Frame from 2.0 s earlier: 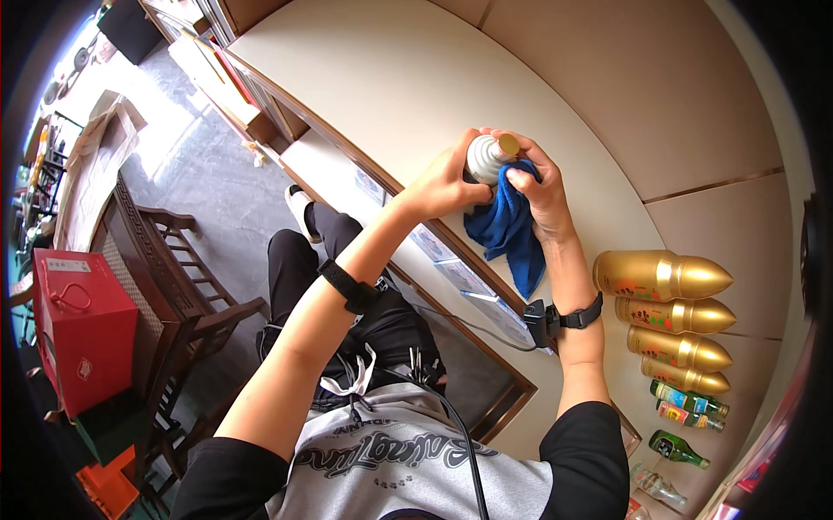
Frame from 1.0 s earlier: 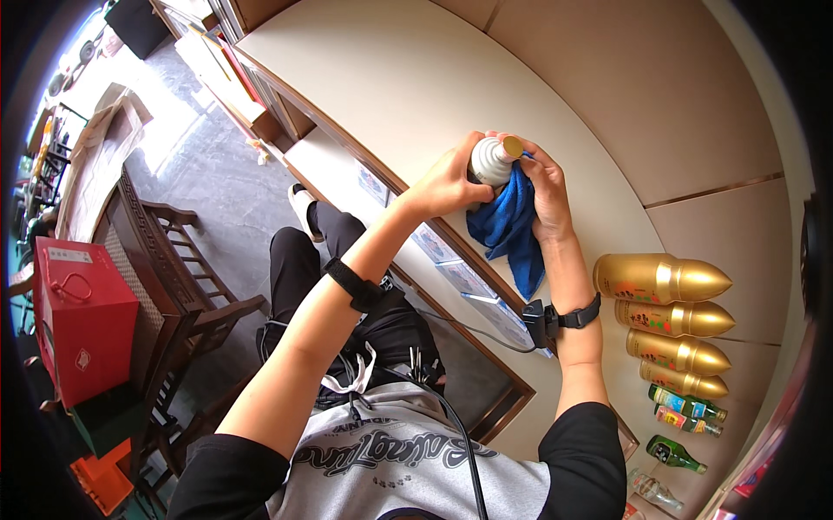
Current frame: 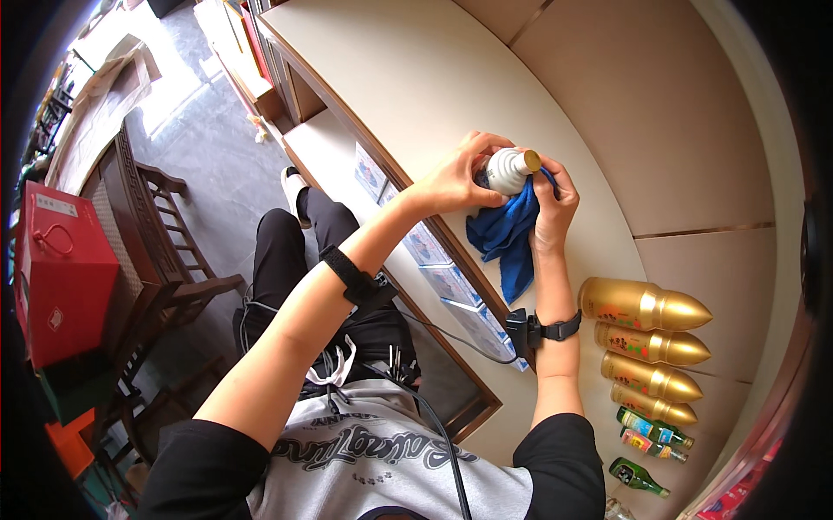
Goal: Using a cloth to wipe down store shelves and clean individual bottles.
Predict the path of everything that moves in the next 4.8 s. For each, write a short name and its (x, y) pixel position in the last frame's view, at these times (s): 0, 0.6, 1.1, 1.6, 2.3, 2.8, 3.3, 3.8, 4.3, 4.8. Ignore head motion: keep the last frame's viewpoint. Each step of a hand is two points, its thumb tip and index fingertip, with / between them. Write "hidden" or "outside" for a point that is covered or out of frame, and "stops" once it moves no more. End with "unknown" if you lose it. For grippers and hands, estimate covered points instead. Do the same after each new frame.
small white bottle with gold cap: (508, 170) (506, 175) (505, 175) (505, 171) (473, 139) (473, 148) (487, 168) (501, 149) (478, 147) (476, 140)
blue cloth: (508, 233) (508, 238) (508, 238) (508, 236) (511, 225) (504, 162) (498, 181) (487, 198) (504, 188) (476, 194)
left hand: (504, 200)/(511, 148) (501, 205)/(508, 155) (502, 205)/(507, 153) (506, 204)/(509, 156) (469, 115)/(489, 134) (457, 104)/(491, 132) (484, 116)/(505, 133) (489, 118)/(508, 143) (463, 104)/(495, 132) (460, 103)/(497, 132)
right hand: (534, 171)/(531, 157) (532, 172)/(522, 154) (532, 173)/(519, 157) (536, 170)/(523, 153) (552, 165)/(538, 174) (498, 120)/(501, 104) (493, 142)/(490, 125) (477, 199)/(473, 182) (507, 143)/(506, 130) (470, 182)/(465, 169)

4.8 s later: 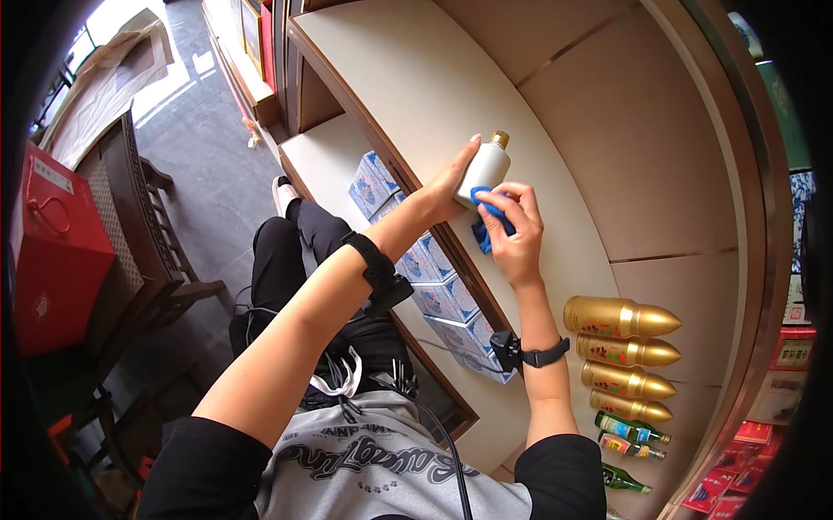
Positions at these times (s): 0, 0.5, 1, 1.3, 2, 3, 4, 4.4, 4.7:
small white bottle with gold cap: (484, 170) (484, 177) (491, 184) (489, 183) (492, 175) (466, 166) stops
blue cloth: (488, 218) (510, 206) (510, 221) (496, 216) (493, 213) (496, 201) (476, 222) (493, 207) (476, 220)
left hand: (475, 136)/(501, 164) (477, 135)/(502, 167) (488, 141)/(507, 169) (491, 145)/(507, 170) (487, 141)/(506, 168) (464, 132)/(485, 149) (460, 131)/(486, 155) (461, 135)/(486, 151) (465, 132)/(486, 148)
right hand: (483, 208)/(481, 197) (515, 159)/(515, 150) (506, 183)/(505, 172) (494, 187)/(494, 178) (491, 192)/(490, 181) (492, 170)/(494, 160) (470, 220)/(469, 210) (496, 168)/(499, 156) (473, 215)/(473, 204)

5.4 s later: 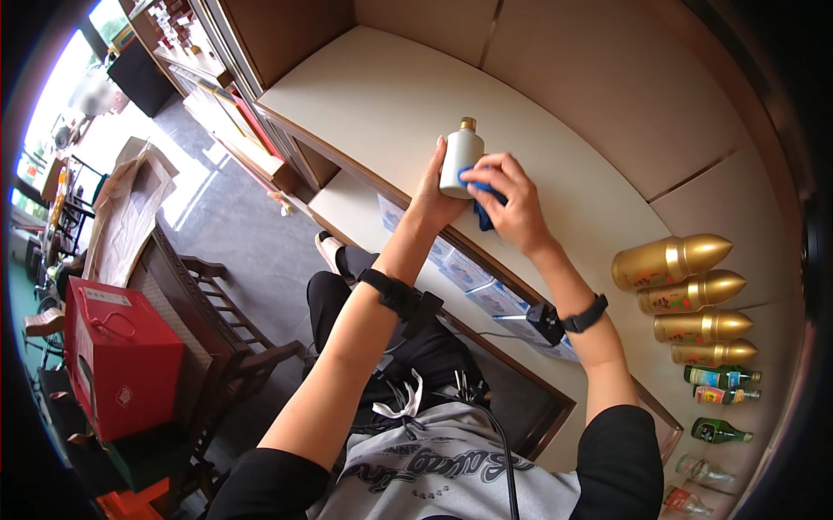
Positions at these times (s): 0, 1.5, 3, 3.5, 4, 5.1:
small white bottle with gold cap: (461, 160) (471, 168) (477, 165) stops
blue cloth: (483, 203) (498, 192) (506, 195) (479, 206) (497, 214) (505, 211)
right hand: (475, 187)/(471, 177) (488, 149)/(487, 139) (497, 150)/(494, 138) (479, 194)/(467, 180) (495, 187)/(486, 175) (510, 216)/(496, 202)

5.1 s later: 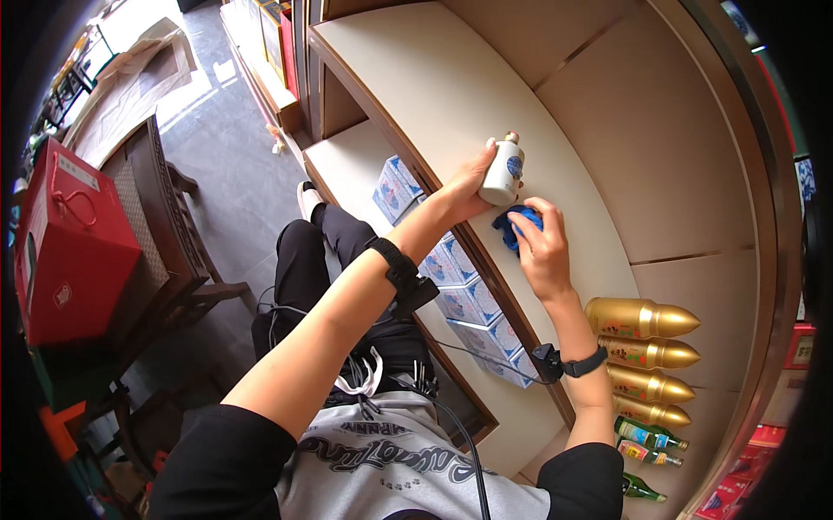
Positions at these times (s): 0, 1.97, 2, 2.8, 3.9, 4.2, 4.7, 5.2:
small white bottle with gold cap: (502, 172) (498, 167) (498, 167) (500, 170) (487, 161) (502, 173) (500, 169) (505, 181)
blue cloth: (515, 224) (521, 223) (525, 218) (522, 225) (529, 222) (531, 212) (526, 230) (528, 219)
left hand: (489, 139)/(515, 153) (489, 139)/(512, 151) (489, 139)/(513, 151) (492, 145)/(513, 155) (485, 142)/(499, 149) (502, 158)/(510, 164) (501, 154)/(503, 162) (503, 159)/(516, 171)
right hand: (517, 230)/(511, 212) (524, 202)/(521, 193) (533, 191)/(530, 182) (545, 206)/(551, 198) (493, 216)/(493, 199) (555, 212)/(570, 205) (501, 211)/(506, 198) (533, 200)/(548, 193)

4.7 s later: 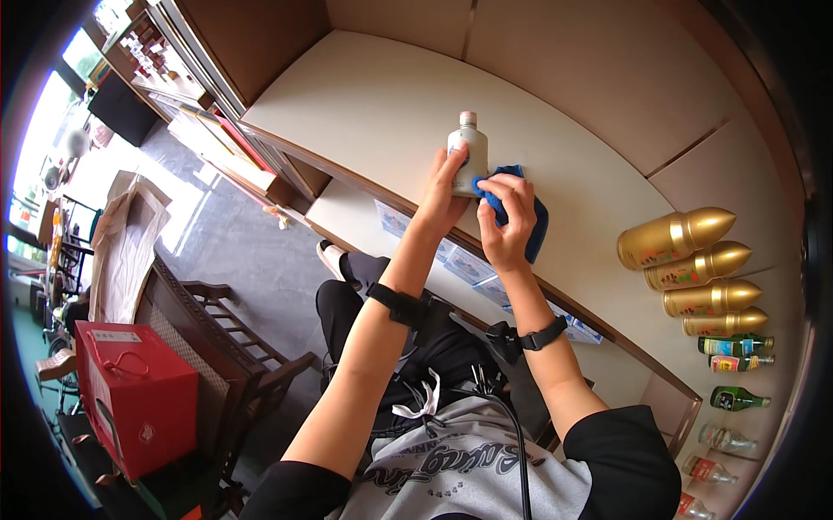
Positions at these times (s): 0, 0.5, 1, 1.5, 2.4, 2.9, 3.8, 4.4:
small white bottle with gold cap: (469, 157) (480, 166) (469, 155) (488, 167) (474, 163) (493, 173) (488, 162) (480, 166)
left hand: (460, 144)/(469, 148) (465, 148)/(487, 150) (444, 140)/(477, 140) (487, 155)/(501, 156) (464, 146)/(496, 147) (490, 160)/(504, 161) (484, 151)/(499, 153) (465, 144)/(494, 146)
right hand: (486, 200)/(484, 185) (512, 173)/(523, 158) (488, 205)/(488, 192) (510, 174)/(515, 162) (492, 191)/(492, 176) (520, 175)/(524, 164) (500, 189)/(496, 174) (506, 177)/(512, 162)

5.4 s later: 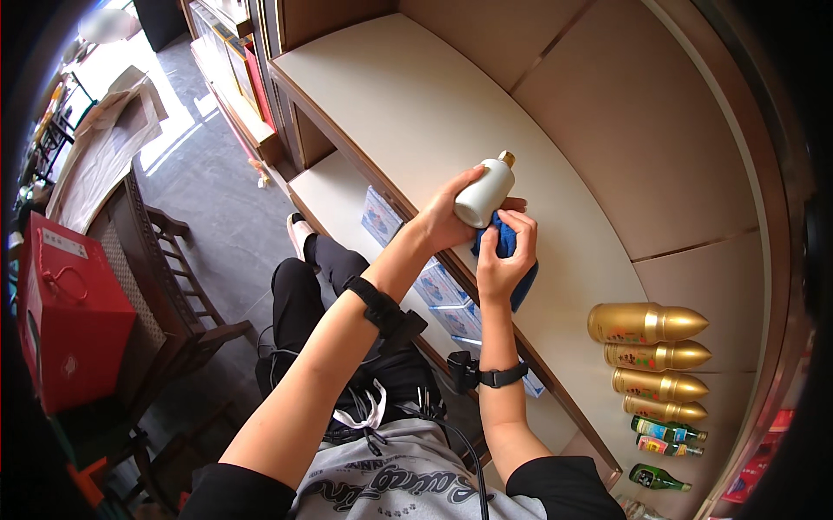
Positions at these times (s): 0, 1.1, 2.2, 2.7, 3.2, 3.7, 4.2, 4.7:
left hand: (479, 165)/(508, 182) (490, 172)/(498, 183) (484, 167)/(493, 177) stops
right hand: (494, 228)/(503, 216) (486, 220)/(505, 218) (481, 220)/(498, 218) (481, 217)/(501, 216) (489, 215)/(507, 217) (493, 214)/(509, 216) (491, 209)/(511, 215) (478, 216)/(498, 216)

